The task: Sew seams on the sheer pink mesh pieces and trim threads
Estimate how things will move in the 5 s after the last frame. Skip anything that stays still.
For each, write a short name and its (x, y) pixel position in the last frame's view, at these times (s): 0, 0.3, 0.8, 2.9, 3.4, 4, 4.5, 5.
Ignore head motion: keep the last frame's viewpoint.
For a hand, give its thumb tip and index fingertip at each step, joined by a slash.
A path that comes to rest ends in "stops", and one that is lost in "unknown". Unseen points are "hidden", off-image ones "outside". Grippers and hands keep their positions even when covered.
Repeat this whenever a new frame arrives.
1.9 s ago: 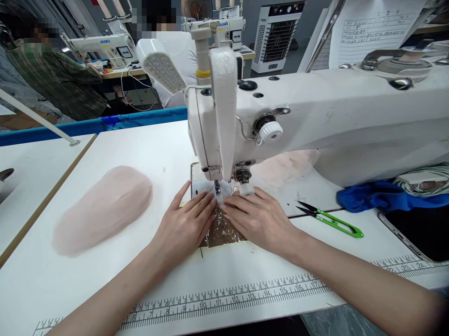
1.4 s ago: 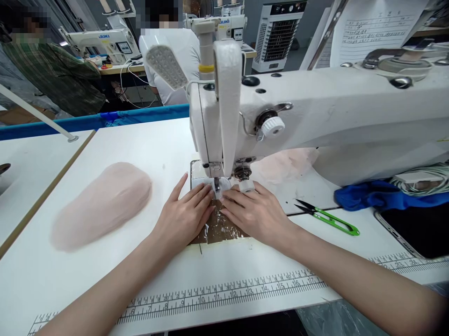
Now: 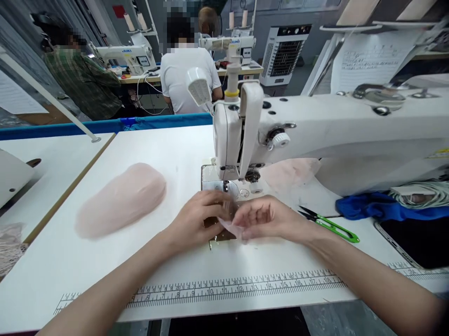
sheer pink mesh piece: (230, 225) (216, 250) (202, 254) (277, 175) (277, 172) hidden hidden hidden
sheer pink mesh piece: hidden hidden hidden hidden hidden hidden (246, 283) (244, 273)
left hand: (225, 220)/(231, 218) (212, 212)/(200, 232) outside unknown
right hand: (239, 235)/(231, 226) (241, 249)/(226, 232) (204, 225)/(192, 237) (294, 189)/(269, 186) (289, 177)/(280, 182) (274, 314)/(281, 322) (232, 240)/(242, 239) (234, 214)/(238, 216)

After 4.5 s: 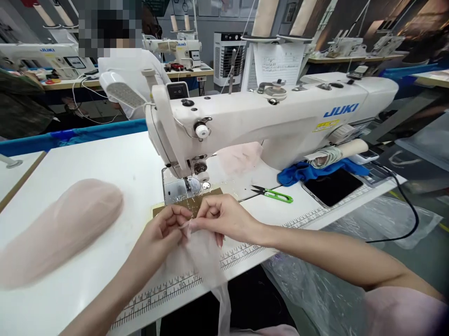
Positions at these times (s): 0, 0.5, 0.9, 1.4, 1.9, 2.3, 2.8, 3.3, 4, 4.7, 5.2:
sheer pink mesh piece: (206, 261) (207, 254) (203, 249) (201, 244) (199, 245) (200, 251) (202, 253) (210, 234) (206, 225) (204, 219) (202, 214)
left hand: (186, 227)/(190, 217) (194, 207)/(189, 199) (189, 211)/(195, 216) (186, 212)/(189, 214) (187, 212)/(188, 215) (189, 216)/(192, 214) (188, 217)/(189, 215) (189, 214)/(195, 203) (190, 206)/(194, 194) (189, 204)/(193, 193) (189, 201)/(192, 189)
right hand: (187, 227)/(200, 226) (192, 205)/(198, 207) (194, 207)/(198, 211) (195, 208)/(195, 206) (194, 210)/(194, 211) (203, 213)/(198, 217) (194, 206)/(197, 212) (195, 192)/(197, 196) (199, 193)/(200, 194) (199, 191)/(198, 188) (200, 190)/(197, 185)

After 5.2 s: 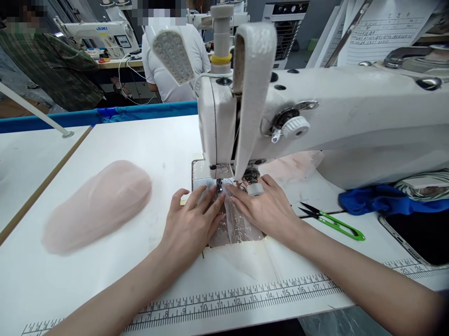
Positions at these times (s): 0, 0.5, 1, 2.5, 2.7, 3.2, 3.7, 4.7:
sheer pink mesh piece: (234, 226) (231, 218) (228, 205) (229, 213) (228, 209) (227, 206) (228, 196) (229, 201)
left hand: (221, 208)/(226, 193) (217, 229)/(215, 233) (211, 206)/(226, 208) (219, 221)/(229, 211) (217, 214)/(228, 203) (214, 208)/(223, 199) (218, 198)/(221, 203) (221, 199)/(224, 203)
right hand: (234, 195)/(230, 188) (253, 237)/(258, 249) (245, 203)/(236, 204) (240, 211)/(231, 215) (239, 205)/(230, 208) (236, 204)/(227, 207) (232, 193)/(228, 193) (229, 198)/(228, 197)

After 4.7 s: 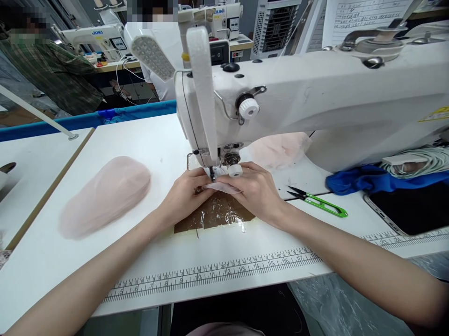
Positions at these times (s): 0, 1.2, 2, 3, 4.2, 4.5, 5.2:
sheer pink mesh piece: (220, 187) (217, 187) (216, 186) (214, 183) (214, 204) (221, 203) (221, 204)
left hand: (213, 186)/(216, 190) (209, 192)/(217, 185) (206, 196)/(215, 191) (206, 190)/(213, 183) (205, 192)/(215, 185) (209, 197)/(218, 189) (217, 206)/(218, 188)
right hand: (217, 183)/(219, 183) (227, 187)/(219, 190) (226, 189)/(218, 191) (226, 184)/(219, 186) (227, 188)/(222, 190) (233, 183)/(224, 181) (221, 189)/(222, 183)

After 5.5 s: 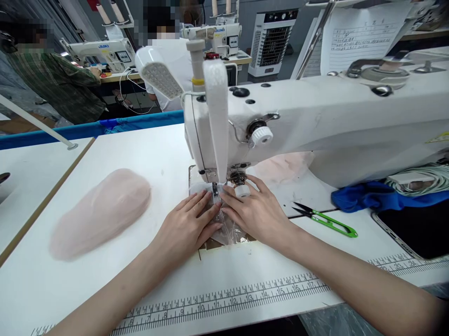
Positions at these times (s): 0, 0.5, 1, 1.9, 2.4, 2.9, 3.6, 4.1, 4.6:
sheer pink mesh piece: (224, 218) (220, 216) (220, 215) (220, 210) (219, 204) (218, 198) (218, 194) (217, 191) (216, 190)
left hand: (220, 223)/(221, 203) (217, 233)/(222, 212) (213, 223)/(220, 208) (210, 214)/(216, 200) (212, 223)/(219, 211) (213, 222)/(218, 207) (213, 220)/(217, 202) (216, 212)/(213, 191) (216, 210)/(210, 186)
right hand: (224, 205)/(224, 198) (227, 225)/(222, 213) (232, 217)/(225, 222) (231, 209)/(222, 214) (229, 215)/(221, 214) (231, 216)/(220, 212) (232, 208)/(220, 205) (234, 200)/(220, 196) (236, 200)/(222, 197)

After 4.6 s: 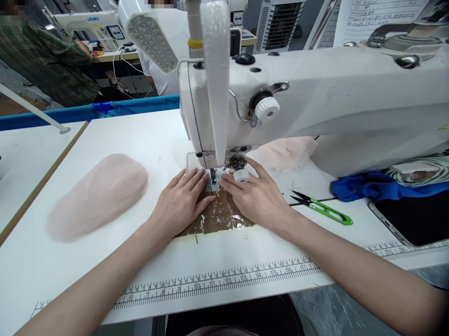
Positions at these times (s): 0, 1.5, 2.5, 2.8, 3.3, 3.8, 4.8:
sheer pink mesh piece: (214, 177) (200, 234) (209, 229) (209, 229) (211, 227) (211, 225) (223, 225)
left hand: (214, 197)/(209, 173) (199, 186)/(195, 203) (201, 192)/(196, 203) (200, 192)/(195, 203) (200, 189)/(194, 204) (200, 189)/(199, 205) (211, 206)/(207, 209)
right hand: (235, 187)/(221, 184) (214, 212)/(216, 215) (220, 205)/(220, 209) (221, 205)/(221, 207) (225, 200)/(222, 204) (224, 196)/(223, 198) (230, 195)/(225, 190)

